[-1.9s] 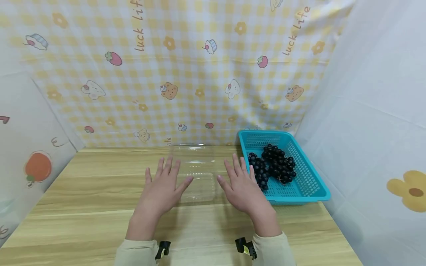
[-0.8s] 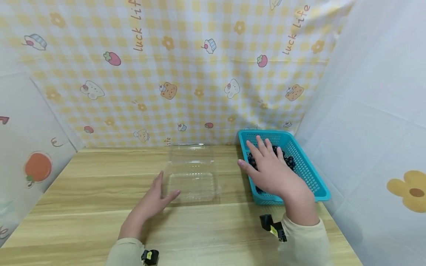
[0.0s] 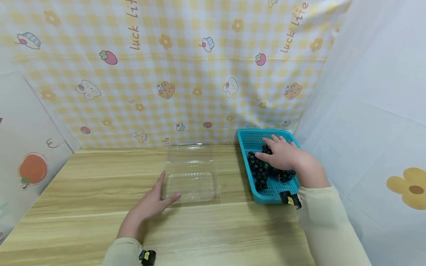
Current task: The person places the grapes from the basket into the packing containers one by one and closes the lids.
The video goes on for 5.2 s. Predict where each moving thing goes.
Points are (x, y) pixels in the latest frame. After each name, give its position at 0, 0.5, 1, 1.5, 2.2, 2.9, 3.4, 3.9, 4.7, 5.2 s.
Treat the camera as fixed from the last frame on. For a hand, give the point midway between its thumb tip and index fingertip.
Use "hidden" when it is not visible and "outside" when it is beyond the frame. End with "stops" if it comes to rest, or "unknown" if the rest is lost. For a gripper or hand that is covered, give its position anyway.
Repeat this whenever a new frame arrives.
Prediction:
large bunch of black grapes: (280, 167) (280, 167) (275, 163) (275, 164) (270, 160) (269, 159) (269, 160) (273, 159) (277, 154) (281, 149)
right hand: (258, 146) (267, 142) (274, 154) (273, 159) (269, 162) (270, 160) (271, 159) (275, 157) (282, 147) (287, 138)

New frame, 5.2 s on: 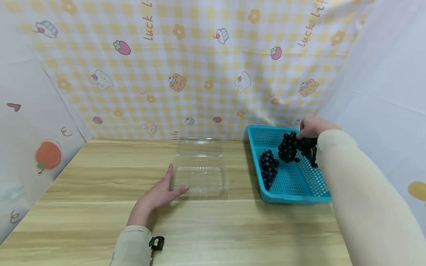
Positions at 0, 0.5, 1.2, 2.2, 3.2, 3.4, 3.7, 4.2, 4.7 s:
large bunch of black grapes: (298, 146) (305, 134) (301, 119) (272, 116) (225, 134) (215, 142) (203, 154) (194, 162) (191, 167)
right hand: (300, 136) (307, 123) (301, 106) (268, 101) (222, 121) (213, 129) (200, 142) (192, 151) (188, 157)

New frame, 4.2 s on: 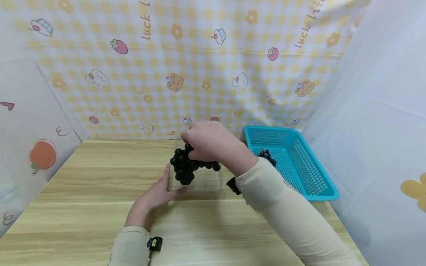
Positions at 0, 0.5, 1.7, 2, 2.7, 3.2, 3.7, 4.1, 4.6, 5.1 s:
right hand: (190, 151) (186, 156) (196, 160) (197, 162) (192, 163) (198, 166) (195, 168) (179, 170) (179, 173) (175, 174)

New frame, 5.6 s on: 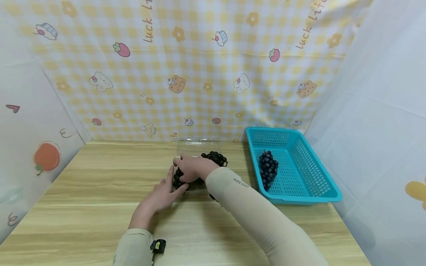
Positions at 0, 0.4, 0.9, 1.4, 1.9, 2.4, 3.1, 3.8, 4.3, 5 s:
small bunch of blue-purple grapes: (268, 169) (268, 169) (268, 169) (268, 169) (268, 169) (268, 169) (266, 173) (266, 172) (267, 170) (283, 166)
right hand: (173, 173) (180, 170) (185, 170) (202, 163) (224, 151) (260, 148) (263, 164) (262, 178) (265, 178) (272, 161)

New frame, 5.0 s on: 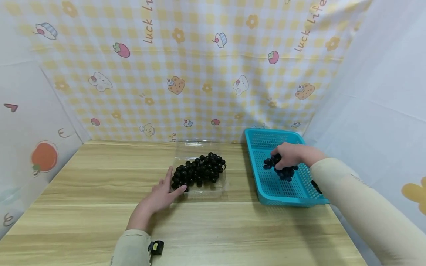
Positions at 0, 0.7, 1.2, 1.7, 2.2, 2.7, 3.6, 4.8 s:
small bunch of blue-purple grapes: (282, 166) (269, 153) (245, 157) (233, 166) (222, 170) (217, 172) (210, 176) hidden
right hand: (271, 162) (261, 142) (239, 149) (225, 157) (214, 164) (209, 165) (196, 173) (183, 181)

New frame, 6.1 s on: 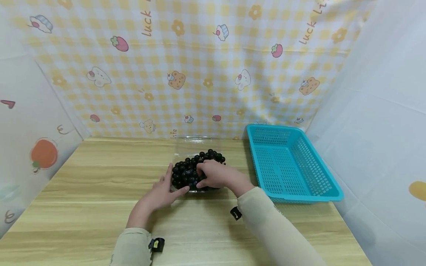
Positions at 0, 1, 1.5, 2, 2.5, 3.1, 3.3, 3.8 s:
right hand: (195, 183) (190, 183) (187, 182) (187, 181) (211, 145) (210, 147) (210, 150) (217, 151)

